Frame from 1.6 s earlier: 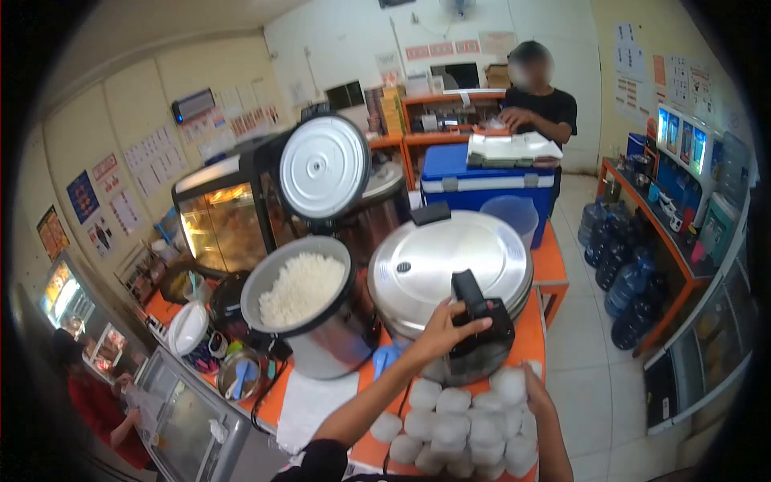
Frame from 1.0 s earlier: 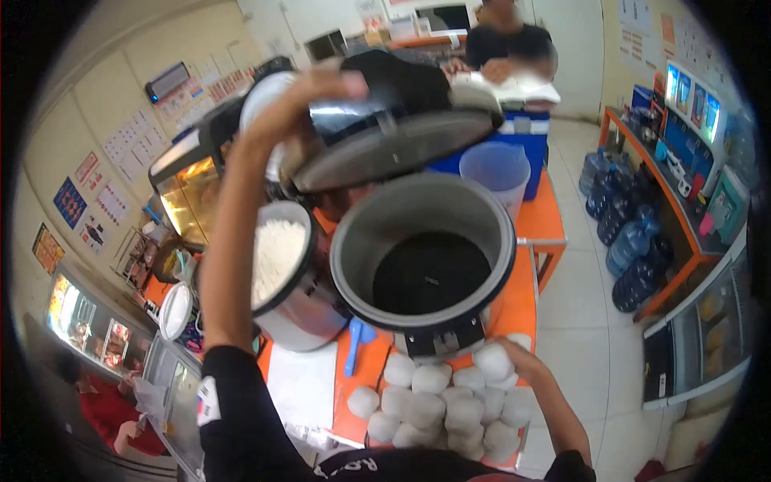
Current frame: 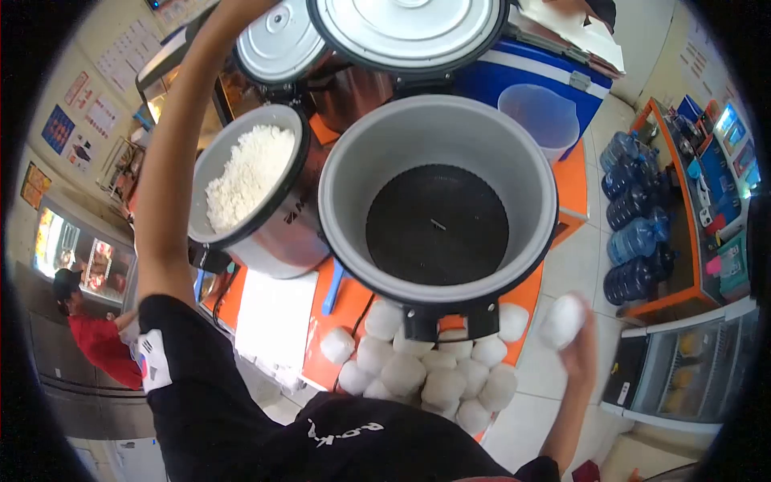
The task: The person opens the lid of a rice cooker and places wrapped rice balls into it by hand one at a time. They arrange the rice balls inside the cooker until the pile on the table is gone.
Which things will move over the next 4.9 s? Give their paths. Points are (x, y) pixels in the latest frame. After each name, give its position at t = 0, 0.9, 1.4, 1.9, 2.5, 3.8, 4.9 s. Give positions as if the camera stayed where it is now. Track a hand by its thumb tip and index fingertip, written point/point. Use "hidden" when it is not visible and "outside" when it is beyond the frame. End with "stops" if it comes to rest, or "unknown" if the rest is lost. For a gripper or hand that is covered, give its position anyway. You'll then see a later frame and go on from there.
wrapped rice ball: (469, 310) (396, 240) (387, 250) stops
wrapped rice ball: (404, 374) (404, 374) (409, 377) (365, 364) (386, 212) (371, 221) (371, 221)
wrapped rice ball: hidden hidden hidden hidden (387, 377) (333, 260) (398, 191)
wrapped rice ball: hidden hidden hidden hidden hidden (277, 401) (388, 385)

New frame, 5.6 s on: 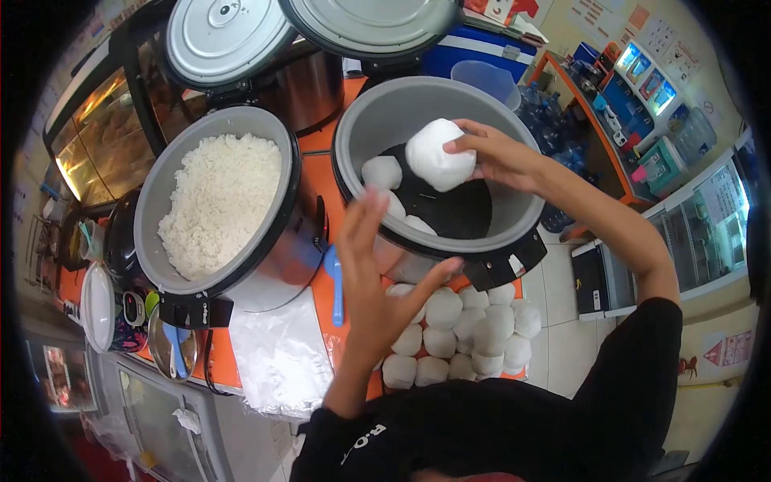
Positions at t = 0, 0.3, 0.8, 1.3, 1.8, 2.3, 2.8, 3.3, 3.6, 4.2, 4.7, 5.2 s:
wrapped rice ball: (440, 154) (425, 162) (405, 152) stops
wrapped rice ball: (405, 302) (405, 302) (405, 302) (411, 303) (452, 285) (447, 177) (433, 157) (439, 155) stops
left hand: (453, 268)/(392, 204) (387, 337)/(379, 307) (396, 329)/(386, 307) (424, 323)/(403, 287) (473, 340)/(424, 263) (385, 333)/(342, 288) (376, 322)/(355, 290) outside unknown
right hand: (449, 150)/(439, 130) (420, 159)/(427, 143) (410, 156)/(417, 145) (481, 348)/(469, 335) (462, 306)/(452, 255) (440, 180)/(438, 159) (442, 168)/(420, 144) (591, 279)/(587, 261) (647, 468)/(634, 477) unknown

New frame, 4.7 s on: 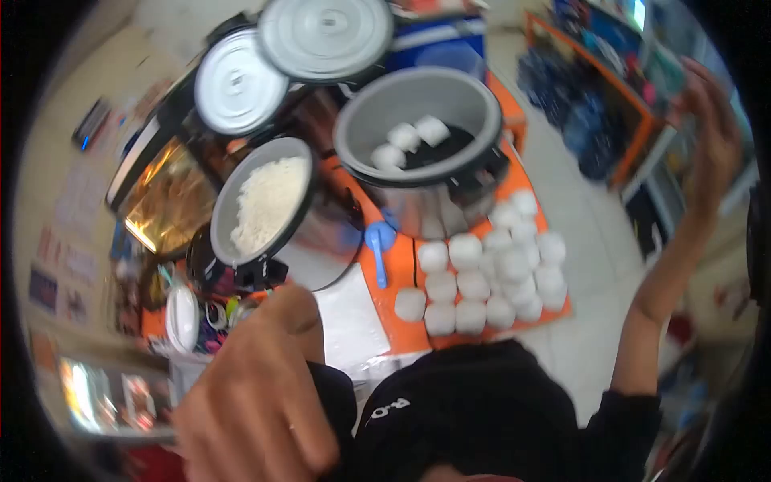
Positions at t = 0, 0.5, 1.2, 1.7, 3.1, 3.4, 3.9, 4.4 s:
wrapped rice ball: (551, 248) (550, 247) (569, 209) (461, 149) (458, 137) stops
wrapped rice ball: hidden hidden (507, 233) hidden (519, 249) (520, 267) (473, 138) (455, 153)
wrapped rice ball: (551, 287) (551, 287) (551, 287) (551, 287) (548, 280) (551, 275) (571, 273) (577, 262)
left hand: outside (520, 289)/(530, 253) (501, 284)/(499, 240) (407, 292)/(398, 271) (512, 288)/(524, 251) (513, 286)/(523, 253) (480, 176)/(473, 121) (455, 172)/(454, 148)
right hand: (689, 93)/(684, 68) (550, 241)/(558, 230) (567, 199)/(565, 189) (456, 155)/(439, 155) (536, 283)/(560, 269) (542, 280)/(556, 265) (579, 266)/(576, 261) (597, 253)/(583, 247)

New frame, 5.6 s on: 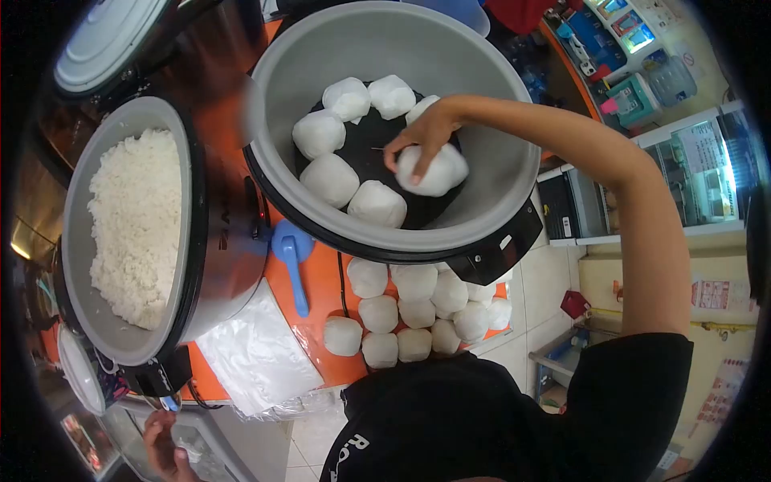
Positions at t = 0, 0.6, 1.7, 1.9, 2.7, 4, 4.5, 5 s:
wrapped rice ball: (431, 169) (432, 197) (431, 191) stops
wrapped rice ball: hidden (454, 297) (450, 293) (449, 291) (492, 141) hidden hidden (418, 155)
wrapped rice ball: hidden (505, 326) (513, 325) (510, 325) (520, 329) (376, 160) (376, 167) (387, 171)
left hand: (173, 445)/(161, 419) (188, 429)/(173, 399) (455, 337)/(479, 307) (446, 320)/(474, 296) (530, 232)/(559, 165) outside/(171, 478) (200, 481)/(169, 445) (217, 473)/(190, 436)
right hand: (408, 187)/(394, 175) (446, 181)/(406, 187) (491, 300)/(507, 286) (489, 310)/(505, 289) (497, 325)/(513, 305) (384, 174)/(356, 151) (370, 170)/(354, 141) (373, 184)/(354, 161)

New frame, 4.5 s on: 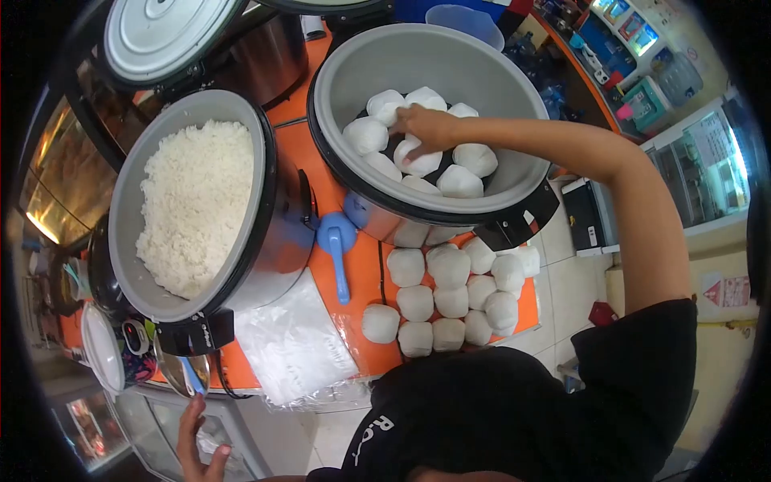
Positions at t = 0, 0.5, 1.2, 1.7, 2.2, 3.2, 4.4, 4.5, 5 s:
wrapped rice ball: hidden (452, 139) (452, 139) (452, 139) (444, 139) hidden (420, 133) stops
wrapped rice ball: (501, 310) (501, 310) (501, 310) (501, 310) (501, 310) (501, 310) (501, 310) (498, 309) (533, 312)
left hand: (221, 443)/(195, 402) (243, 435)/(222, 392) (249, 425)/(232, 385) (265, 430)/(247, 390) (288, 433)/(274, 395) (290, 418)/(279, 381) (483, 333)/(496, 297) (482, 335)/(499, 296) (517, 330)/(539, 291)
right hand: (410, 163)/(396, 139) (413, 175)/(395, 159) (410, 151)/(404, 144) (414, 155)/(408, 146) (432, 141)/(415, 128) (430, 170)/(381, 145) (513, 302)/(513, 294) (507, 307)/(512, 298) (530, 308)/(528, 289)

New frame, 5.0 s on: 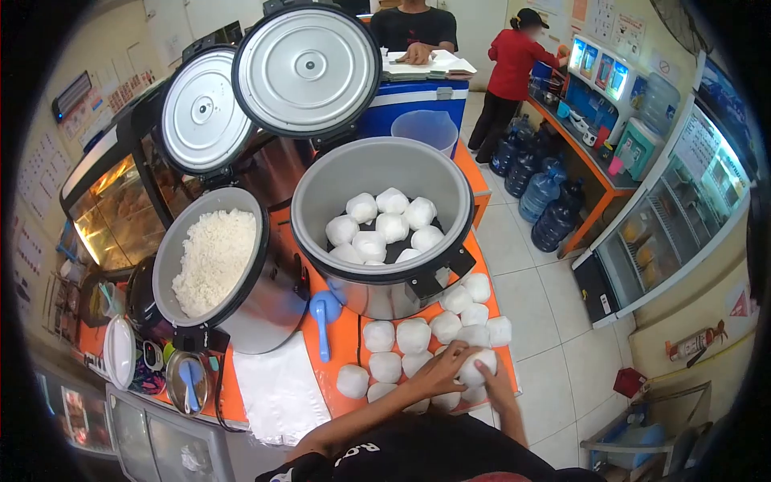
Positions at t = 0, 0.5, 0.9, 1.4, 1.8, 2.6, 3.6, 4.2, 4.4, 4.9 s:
wrapped rice ball: (477, 366) (425, 196) (396, 240) stops
wrapped rice ball: (473, 337) (473, 337) (473, 337) (473, 337) (473, 337) (473, 337) (471, 342) (463, 341) (473, 343) (420, 178)
left hand: (465, 385)/(480, 346) (415, 351)/(393, 312) (327, 372)/(303, 350) (364, 374)/(359, 356) (367, 233)/(382, 221) (382, 228)/(410, 225) (381, 231)/(408, 227) (406, 300)/(415, 269) (409, 367)/(412, 346) (403, 390)/(409, 362)
right hand: (475, 364)/(482, 349) (428, 199)/(426, 178) (397, 239)/(386, 229) (389, 205)/(372, 189) (514, 306)/(510, 304) (509, 351)/(507, 344) (463, 356)/(481, 328) (452, 350)/(472, 327) (466, 340)/(481, 325) (421, 192)/(400, 171)

